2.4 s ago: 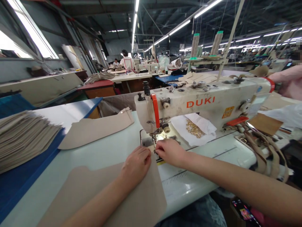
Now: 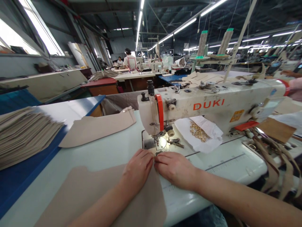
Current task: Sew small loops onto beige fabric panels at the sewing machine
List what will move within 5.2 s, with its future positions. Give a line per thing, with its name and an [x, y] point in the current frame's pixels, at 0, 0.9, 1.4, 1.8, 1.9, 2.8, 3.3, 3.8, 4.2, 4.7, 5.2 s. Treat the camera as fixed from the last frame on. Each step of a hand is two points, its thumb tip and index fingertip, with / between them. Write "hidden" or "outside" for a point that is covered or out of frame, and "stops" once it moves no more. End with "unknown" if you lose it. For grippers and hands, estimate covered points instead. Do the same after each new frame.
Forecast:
beige fabric panel: [106, 198] [115, 182] [119, 169] [121, 165] [121, 166] [118, 172] [117, 171] [117, 171] [115, 177] [90, 211] [36, 133]
small beige fabric loop: [154, 157] [157, 147] [157, 143] [158, 142] [157, 142] [157, 145] [157, 145] [156, 144] [157, 144] hidden hidden
left hand: [153, 157]/[155, 162] [156, 149]/[159, 149] [156, 145]/[159, 145] [156, 145]/[159, 145] [156, 145]/[159, 145] [155, 149]/[159, 144] [154, 149]/[158, 145] [154, 146]/[158, 144] [155, 145]/[157, 143] [140, 176]/[142, 156] [5, 152]/[29, 128]
right hand: [156, 170]/[158, 170] [161, 160]/[161, 158] [161, 154]/[160, 154] [160, 154]/[160, 153] [160, 154]/[160, 153] [160, 159]/[161, 158] [160, 158]/[161, 157] [160, 156]/[160, 156] [161, 156]/[160, 155] [154, 177]/[151, 175] [153, 172]/[147, 170]

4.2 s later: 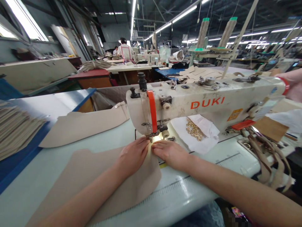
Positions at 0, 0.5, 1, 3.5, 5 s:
beige fabric panel: [101, 182] [78, 217] outside [75, 126] [75, 126]
left hand: [148, 145]/[151, 142] [130, 180]/[133, 158] outside unknown
right hand: [155, 156]/[153, 155] [146, 180]/[143, 177] [145, 175]/[138, 173] [147, 173]/[141, 172] unknown

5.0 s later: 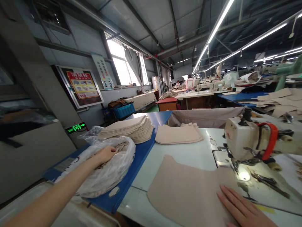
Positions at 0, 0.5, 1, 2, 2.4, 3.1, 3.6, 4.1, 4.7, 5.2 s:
beige fabric panel: hidden [191, 191] [198, 179] [193, 178] stops
small beige fabric loop: hidden [108, 151] [199, 167] [217, 173] [226, 175] [231, 174] [233, 174] [226, 172] [225, 179] [229, 178]
small gold metal ring: hidden hidden hidden hidden [288, 181] [235, 174] [229, 174] [229, 173] [225, 179] [229, 178]
left hand: [120, 148]/[118, 153] [114, 137]/[112, 147] [196, 169]/[194, 164] [227, 169]/[221, 169] [227, 174]/[227, 177] [227, 174]/[228, 177] [231, 174]/[225, 174] [231, 173]/[226, 172] [223, 179]/[223, 182] [228, 179]/[225, 179]

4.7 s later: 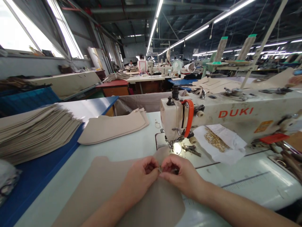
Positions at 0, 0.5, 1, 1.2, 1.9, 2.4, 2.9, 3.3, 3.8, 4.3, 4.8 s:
beige fabric panel: [120, 192] [120, 192] [120, 192] [120, 192] [121, 191] [121, 205] [123, 206] [122, 204] [124, 196] stops
small beige fabric loop: [159, 170] [162, 168] [164, 168] [164, 167] [174, 165] [168, 163] [170, 160] [170, 162] [170, 164] stops
small gold metal ring: [160, 169] [162, 168] [162, 169] [162, 168] [171, 166] [164, 163] hidden hidden hidden hidden hidden
left hand: [159, 170]/[158, 173] [162, 170]/[159, 170] [161, 169]/[159, 170] [161, 169]/[159, 170] [163, 165]/[165, 152] [164, 171]/[167, 160] [168, 162]/[170, 168] [167, 162]/[169, 168] [168, 162]/[168, 168] [170, 162]/[171, 166] [171, 162]/[171, 166]
right hand: [161, 175]/[164, 173] [165, 167]/[166, 171] [165, 169]/[166, 165] [166, 169]/[166, 171] [180, 169]/[179, 170] [172, 164]/[172, 166] [171, 163]/[173, 167] [185, 178]/[182, 180] [174, 185]/[174, 182] stops

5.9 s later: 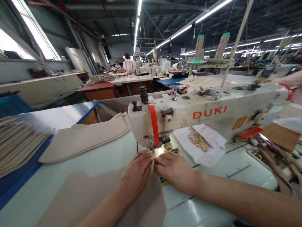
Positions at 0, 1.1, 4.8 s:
beige fabric panel: [103, 202] [103, 184] [104, 193]
left hand: [153, 160]/[156, 160] [150, 157]/[155, 158] [138, 164]/[140, 163]
right hand: [157, 172]/[158, 170] [157, 169]/[160, 170] [275, 145]/[275, 147]

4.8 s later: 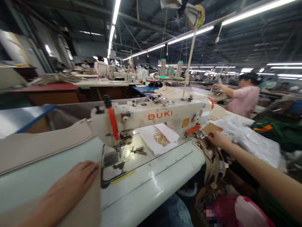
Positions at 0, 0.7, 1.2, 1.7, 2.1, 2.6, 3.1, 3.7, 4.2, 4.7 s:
beige fabric panel: [52, 205] outside outside outside outside outside outside outside outside outside
small beige fabric loop: hidden hidden hidden [86, 175] [90, 178] [98, 178] [98, 178] [98, 179] [93, 183] [94, 184]
small gold metal ring: hidden hidden hidden hidden [86, 181] [94, 181] hidden hidden hidden [91, 188]
purple-handled thread snips: [204, 134] [185, 151] [146, 158] [105, 166] [113, 168] [117, 167] [113, 181] [110, 178] [113, 168] [116, 165]
long tan strap: [215, 159] [208, 173] [179, 192] [148, 212] [157, 219] [154, 222] [156, 221] [152, 220] [152, 216] [155, 211]
left hand: [100, 168]/[102, 169] [89, 168]/[92, 172] [91, 172]/[94, 174] [86, 174]/[92, 177] [89, 177]/[92, 182] [96, 177]/[97, 183] [97, 178]/[100, 182] [97, 178]/[98, 184] [96, 180]/[93, 188] [96, 181]/[93, 189]
right hand: [207, 138]/[208, 140] [185, 157]/[186, 163] unknown

